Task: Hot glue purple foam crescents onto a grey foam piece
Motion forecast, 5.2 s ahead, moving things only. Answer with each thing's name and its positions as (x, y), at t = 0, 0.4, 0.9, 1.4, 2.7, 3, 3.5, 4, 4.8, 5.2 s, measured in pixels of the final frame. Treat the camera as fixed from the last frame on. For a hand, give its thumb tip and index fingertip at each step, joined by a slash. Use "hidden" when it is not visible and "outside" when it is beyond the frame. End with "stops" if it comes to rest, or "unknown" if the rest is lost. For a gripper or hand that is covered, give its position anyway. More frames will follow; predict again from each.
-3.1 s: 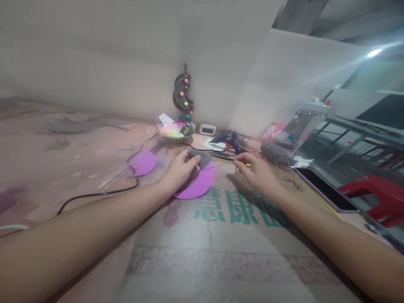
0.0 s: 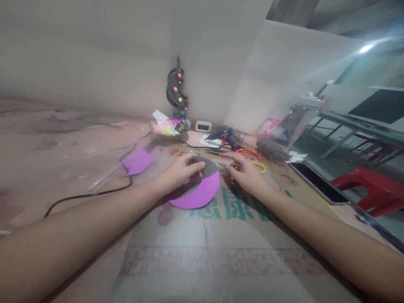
purple foam crescent partly wrapped in grey yarn: (210, 183) (210, 178) (220, 183) (220, 185) (220, 175) (221, 180) (216, 173) stops
left hand: (206, 164)/(201, 168) (204, 159)/(200, 163) (207, 163)/(201, 172) (208, 166)/(203, 173) (204, 158)/(198, 169) (207, 163)/(199, 171) (201, 153)/(197, 166) (198, 152)/(197, 155) (198, 154)/(198, 152) (198, 154)/(197, 151)
right hand: (227, 165)/(221, 158) (220, 170)/(220, 178) (222, 166)/(224, 177) (217, 172)/(215, 175) (219, 169)/(222, 175) (221, 166)/(222, 176) (216, 173)/(221, 180) stops

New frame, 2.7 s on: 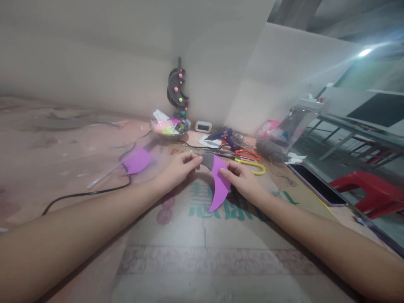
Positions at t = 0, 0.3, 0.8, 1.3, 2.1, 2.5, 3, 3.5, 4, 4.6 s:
purple foam crescent partly wrapped in grey yarn: (220, 175) (221, 180) (215, 173) (213, 170) (214, 172) (214, 173) (213, 173) stops
left hand: (204, 158)/(198, 169) (206, 163)/(199, 171) (201, 153)/(197, 165) (198, 151)/(197, 155) (198, 154)/(198, 152) (198, 154)/(197, 151) (198, 156)/(196, 153) (200, 158)/(198, 153) (202, 159)/(201, 154) (203, 163)/(205, 153)

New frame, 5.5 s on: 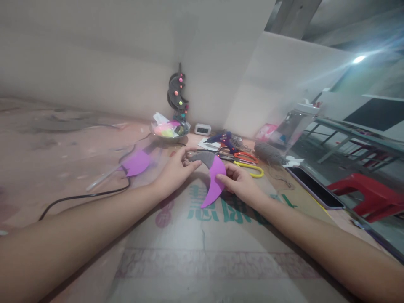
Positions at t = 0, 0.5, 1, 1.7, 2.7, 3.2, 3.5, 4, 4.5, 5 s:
purple foam crescent partly wrapped in grey yarn: (216, 173) (213, 169) (210, 171) (213, 167) (206, 157) (206, 159) (207, 159) (208, 160) stops
left hand: (200, 161)/(196, 151) (203, 157)/(205, 173) (201, 162)/(194, 172) (198, 159)/(192, 168) (191, 153)/(187, 161) (193, 154)/(189, 162) (192, 155)/(189, 164) stops
right hand: (216, 174)/(218, 175) (226, 174)/(220, 173) (219, 178)/(218, 173) (228, 160)/(223, 159) (278, 163)/(272, 166) (272, 149)/(268, 144) (270, 159)/(271, 147) (276, 156)/(277, 146) (269, 157)/(274, 162) (306, 118)/(300, 127)

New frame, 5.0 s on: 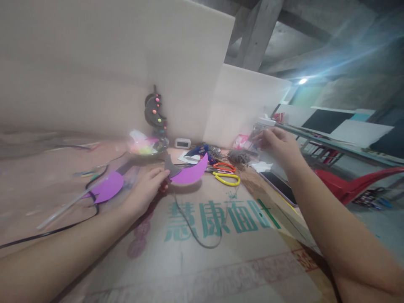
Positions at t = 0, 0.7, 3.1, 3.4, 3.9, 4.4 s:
ball of grey yarn: (239, 158) (236, 162) (272, 191) (249, 159) (239, 159) (239, 159)
right hand: (262, 131)/(260, 138) (341, 119)/(310, 115) (260, 187)/(254, 178) (245, 162)/(245, 149) (240, 160)/(249, 170) (259, 141)/(253, 144)

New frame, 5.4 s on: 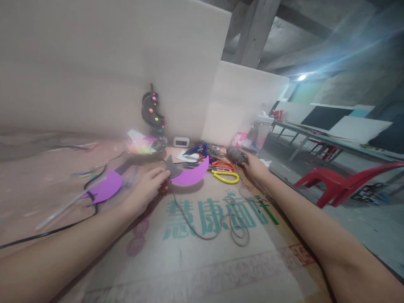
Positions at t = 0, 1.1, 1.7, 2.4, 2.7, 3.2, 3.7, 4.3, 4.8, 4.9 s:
ball of grey yarn: (237, 157) (237, 156) (245, 161) (241, 160) stops
blue hot glue gun: (198, 151) (198, 151) (198, 151) (198, 151) (198, 151) (199, 150) (212, 136) (200, 148) (216, 130) (217, 136)
right hand: (243, 163)/(241, 152) (236, 167)/(240, 171) (269, 126)/(271, 128) (208, 166)/(208, 164) (205, 175)/(209, 178) (204, 157)/(204, 151) (209, 144)/(211, 144) (196, 155)/(200, 158) (209, 139)/(208, 138) (211, 145)/(212, 143)

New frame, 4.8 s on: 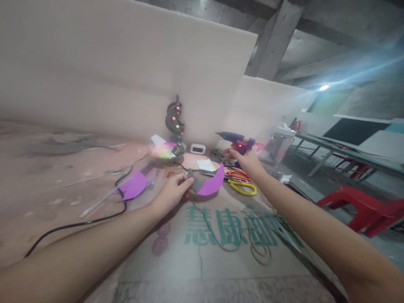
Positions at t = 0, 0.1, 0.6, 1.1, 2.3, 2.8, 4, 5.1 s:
purple foam crescent partly wrapped in grey yarn: (208, 185) (206, 181) stops
blue hot glue gun: (237, 141) (239, 147) (266, 157) (237, 177) (225, 192) (226, 192) (226, 191) (227, 188)
right hand: (229, 148)/(228, 148) (232, 155)/(232, 153) (248, 164)/(244, 166) (229, 183)/(228, 187) (219, 196)/(220, 195) (218, 198)/(219, 197) (219, 196)/(220, 195) (220, 192)/(224, 194)

